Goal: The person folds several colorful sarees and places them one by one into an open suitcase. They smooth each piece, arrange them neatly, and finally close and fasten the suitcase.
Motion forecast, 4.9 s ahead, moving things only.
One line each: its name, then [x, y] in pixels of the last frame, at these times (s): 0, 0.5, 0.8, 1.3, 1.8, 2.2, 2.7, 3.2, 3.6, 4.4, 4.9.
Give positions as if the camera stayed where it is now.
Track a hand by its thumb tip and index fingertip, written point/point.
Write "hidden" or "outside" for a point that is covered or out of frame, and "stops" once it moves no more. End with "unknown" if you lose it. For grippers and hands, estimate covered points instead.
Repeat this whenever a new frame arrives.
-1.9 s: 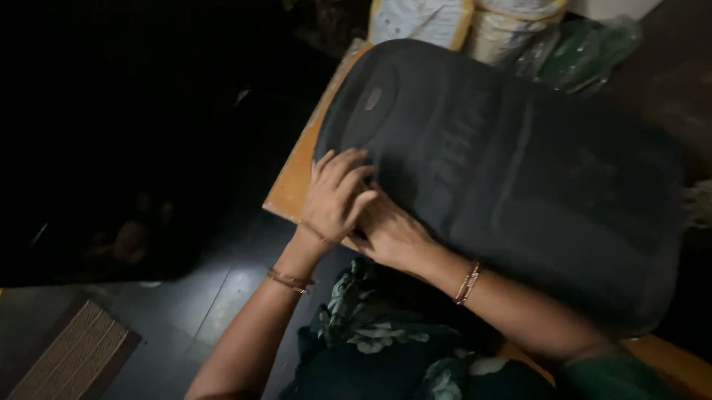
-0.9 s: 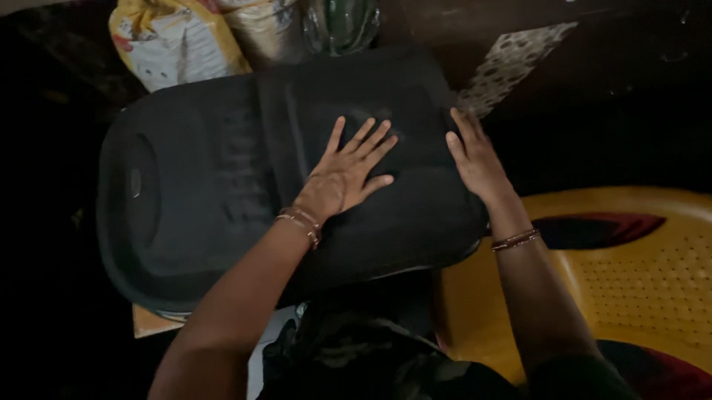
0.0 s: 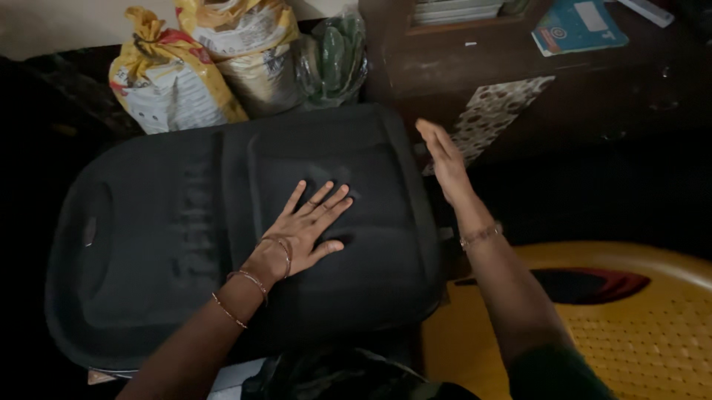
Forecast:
dark grey suitcase: [250, 239] [254, 235] [257, 235] [258, 239] [250, 238] [248, 240] [244, 239] [248, 240] [244, 253] [257, 230] [260, 226]
left hand: [343, 247]/[349, 200] [344, 241]/[349, 197] [344, 235]/[348, 194] [367, 202]/[370, 164] [387, 179]/[385, 144] [393, 176]/[387, 146] [393, 174]/[386, 144] [397, 176]/[390, 145] [396, 184]/[389, 151] [428, 268]/[440, 226] [429, 269]/[442, 228]
right hand: [430, 132]/[420, 123] [361, 96]/[361, 104] [379, 100]/[371, 110] [384, 113]/[373, 110] [380, 119]/[369, 114] [387, 106]/[382, 106] [409, 119]/[406, 118] [433, 171]/[431, 171] [451, 233]/[448, 232] [460, 277]/[465, 274] [450, 298]/[456, 293]

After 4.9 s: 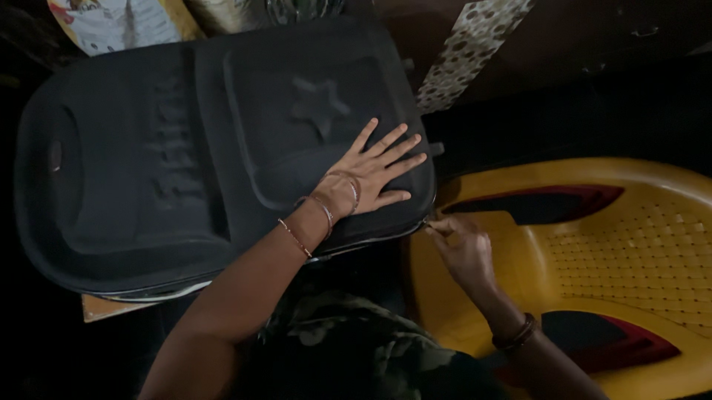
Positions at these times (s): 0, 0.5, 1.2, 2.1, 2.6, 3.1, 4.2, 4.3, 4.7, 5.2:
dark grey suitcase: [225, 156] [227, 154] [225, 152] [225, 159] [223, 157] [219, 160] [206, 156] [206, 159] [197, 166] [180, 177]
left hand: [408, 199]/[422, 157] [407, 201]/[417, 151] [410, 200]/[419, 150] [409, 202]/[417, 150] [409, 203]/[418, 153] [410, 203]/[417, 153] [315, 201]/[313, 151] [306, 202]/[301, 154] [296, 204]/[291, 154] [279, 202]/[271, 156]
right hand: [429, 230]/[434, 225] [426, 240]/[433, 241] [441, 232]/[447, 236] [443, 229]/[448, 227] [457, 185]/[450, 184] [451, 209]/[452, 211] [399, 243]/[392, 235] [396, 241]/[390, 233] [375, 242]/[372, 237] [269, 265]/[267, 265]

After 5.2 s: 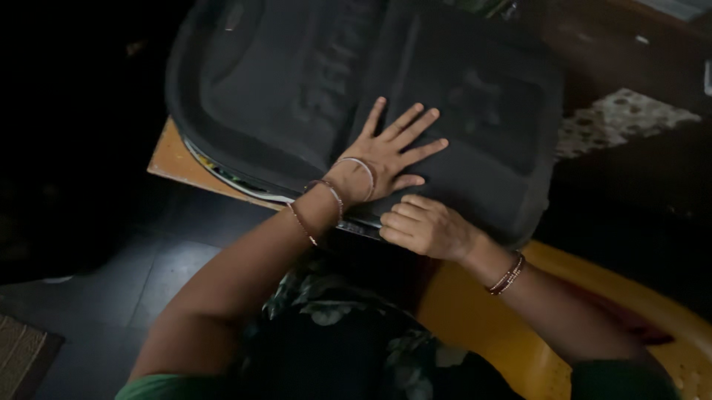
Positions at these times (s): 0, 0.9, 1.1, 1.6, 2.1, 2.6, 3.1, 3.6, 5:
dark grey suitcase: [365, 111] [362, 102] [362, 98] [361, 85] [343, 77] [334, 73] [321, 79] [322, 80] [350, 68]
left hand: [422, 183]/[444, 142] [282, 122]/[282, 78] [272, 114]/[274, 72] [213, 71]/[204, 37] [179, 73]/[187, 74] [232, 157]/[234, 138] [152, 85]/[192, 81] [150, 85]/[192, 84] [200, 95]/[193, 93]
right hand: [387, 231]/[386, 229] [305, 197]/[302, 196] [286, 183]/[285, 183] [256, 164]/[254, 157] [217, 143]/[218, 140] [214, 137]/[217, 132] [194, 133]/[197, 128] [167, 95]/[172, 91] [221, 44]/[214, 9]

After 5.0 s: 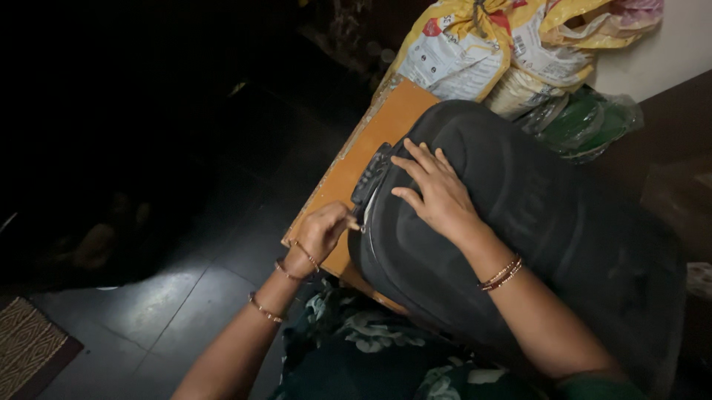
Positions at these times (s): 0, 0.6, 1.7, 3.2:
left hand: [353, 222]/[349, 220] [352, 213]/[353, 211] [319, 210]/[345, 224] [387, 202]/[369, 167]
right hand: [394, 192]/[395, 160] [369, 217]/[372, 191] [340, 229]/[346, 222] [472, 116]/[484, 117]

